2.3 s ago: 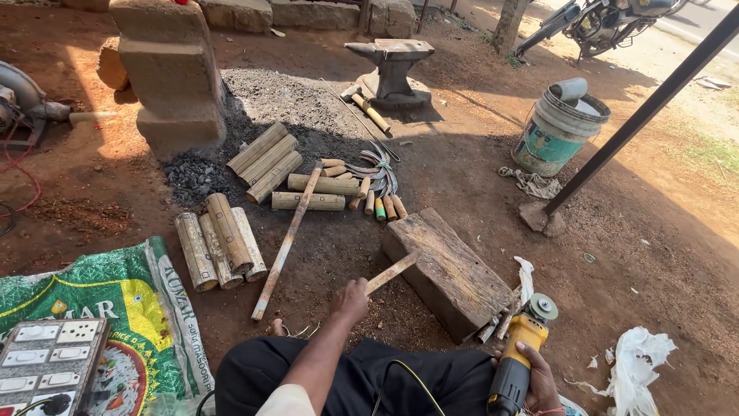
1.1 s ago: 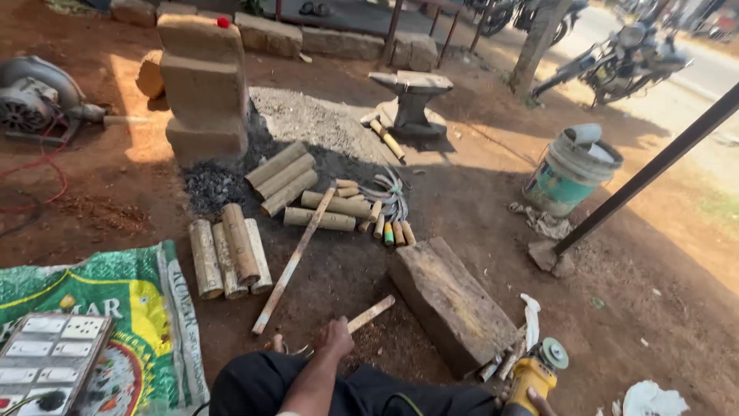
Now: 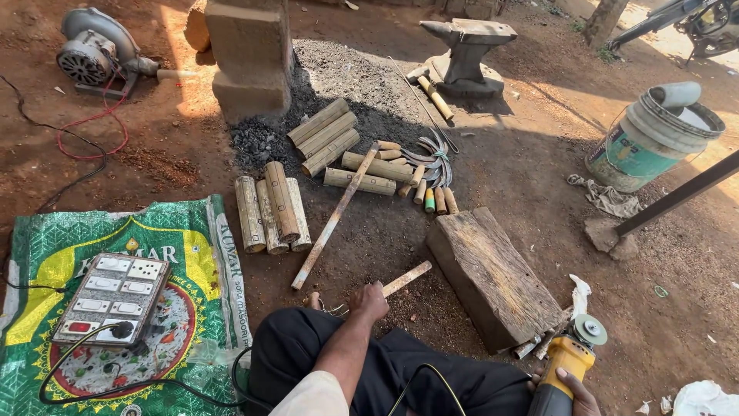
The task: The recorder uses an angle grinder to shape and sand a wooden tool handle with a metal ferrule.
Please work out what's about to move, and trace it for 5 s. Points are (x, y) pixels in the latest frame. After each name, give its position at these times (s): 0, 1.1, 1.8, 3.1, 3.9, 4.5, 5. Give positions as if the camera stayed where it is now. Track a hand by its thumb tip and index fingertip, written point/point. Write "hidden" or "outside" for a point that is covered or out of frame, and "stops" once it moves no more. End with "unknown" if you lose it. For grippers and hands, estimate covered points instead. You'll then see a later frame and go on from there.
yellow and black angle grinder: (567, 365) (564, 365) (564, 367) (564, 370) (562, 374) (561, 376) (584, 392)
short rusty cream-coloured pipe: (400, 283) (394, 279) (395, 276) (389, 275) (383, 263) (381, 251) (484, 264)
left hand: (378, 303)/(378, 294) (374, 301)/(374, 291) (374, 299)/(374, 290) (374, 297)/(367, 284) (374, 289)/(365, 279) (381, 276)/(367, 274) (456, 270)/(450, 269)

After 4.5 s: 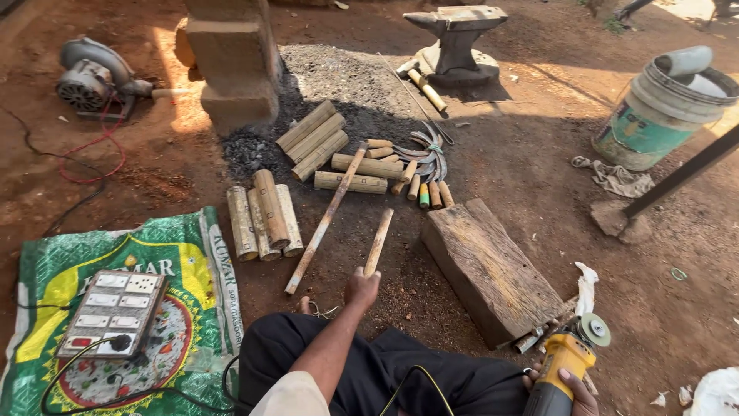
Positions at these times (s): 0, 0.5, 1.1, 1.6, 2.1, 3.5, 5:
yellow and black angle grinder: (566, 364) (593, 380) (625, 399) (598, 394) hidden (588, 380) (616, 406)
short rusty cream-coloured pipe: (376, 247) (477, 254) (491, 303) (491, 314) (494, 318) (494, 310) (498, 317)
left hand: (378, 272)/(364, 271) (449, 262)/(444, 261) (459, 297)/(463, 286) (456, 317)/(458, 304) (458, 314)/(461, 304) (458, 319)/(456, 307) (461, 326)/(460, 314)

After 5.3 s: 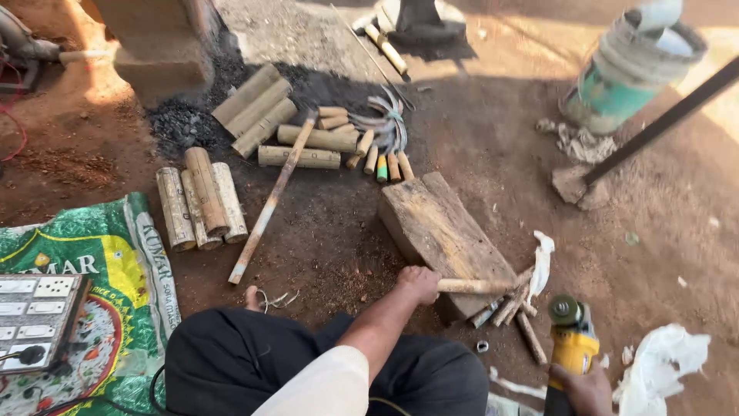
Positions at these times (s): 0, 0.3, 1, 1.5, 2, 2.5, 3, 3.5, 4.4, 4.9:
yellow and black angle grinder: (573, 355) (574, 348) (551, 332) (549, 329) (549, 329) (554, 333) (557, 346) (565, 350) stops
right hand: (549, 369)/(565, 364) (557, 360)/(585, 349) (539, 351)/(565, 338) (536, 348)/(568, 333) (537, 348)/(569, 329) (542, 351)/(573, 333) (541, 362)/(569, 350) (552, 367)/(583, 352) stops

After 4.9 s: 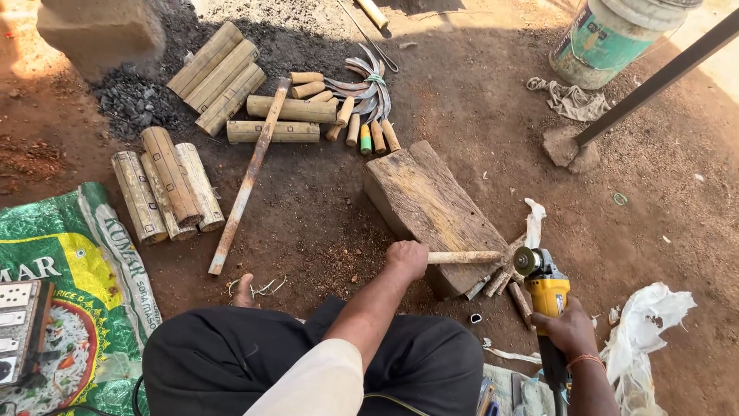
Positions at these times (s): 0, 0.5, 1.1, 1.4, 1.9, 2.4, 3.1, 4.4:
yellow and black angle grinder: (547, 303) (541, 300) (531, 290) (529, 288) (530, 292) (528, 292) (540, 300) (531, 294)
right hand: (533, 320)/(558, 307) (527, 317)/(556, 303) (518, 310)/(549, 287) (517, 309)/(548, 289) (514, 310)/(548, 290) (515, 310)/(545, 294) (532, 321)/(561, 293) (519, 316)/(551, 293)

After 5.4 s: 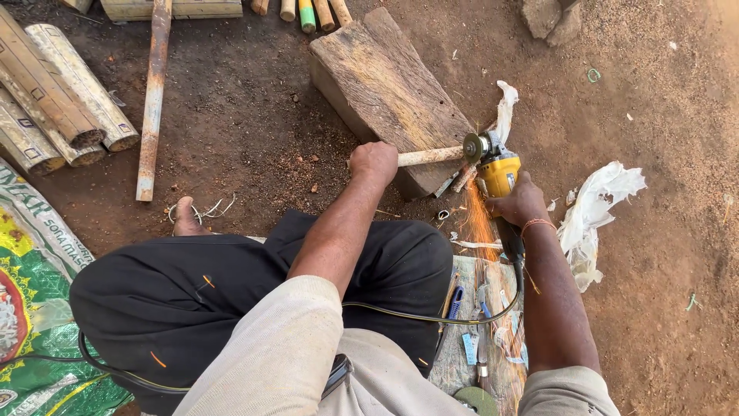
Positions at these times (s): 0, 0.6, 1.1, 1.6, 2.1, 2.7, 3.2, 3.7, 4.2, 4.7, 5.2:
left hand: (383, 165)/(381, 164) (384, 164)/(381, 162) (386, 163)/(384, 161) (387, 170)/(383, 156) (383, 161)/(385, 157) (383, 156)/(382, 148) (386, 152)/(385, 148) (382, 154)/(381, 145) (383, 154)/(381, 145) (381, 154)/(380, 148) (386, 160)/(388, 150)

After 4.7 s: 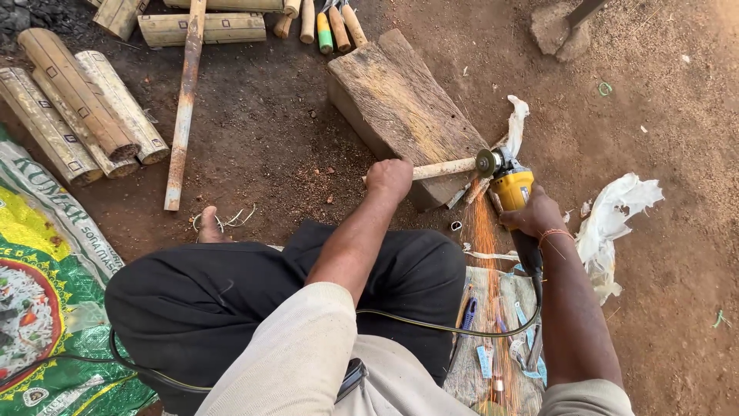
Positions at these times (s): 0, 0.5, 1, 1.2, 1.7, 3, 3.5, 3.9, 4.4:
yellow and black angle grinder: (515, 196) (520, 195) (548, 197) (517, 196) (515, 194) (532, 231) (514, 220) (499, 211) (479, 199)
short rusty cream-coloured pipe: (428, 171) (434, 188) (434, 170) (430, 168) (431, 170) (440, 174) (448, 183) (403, 154) (396, 145)
left hand: (399, 174)/(398, 168) (404, 180)/(406, 170) (400, 172)/(403, 160) (400, 167)/(401, 160) (401, 169)/(398, 157) (412, 192)/(407, 176) (425, 182)/(425, 176) (379, 169)/(368, 156) (366, 169)/(370, 151)
right hand: (501, 219)/(531, 195) (507, 224)/(539, 202) (528, 218)/(554, 190) (505, 216)/(527, 198) (504, 216)/(530, 195) (517, 237)/(516, 224) unknown

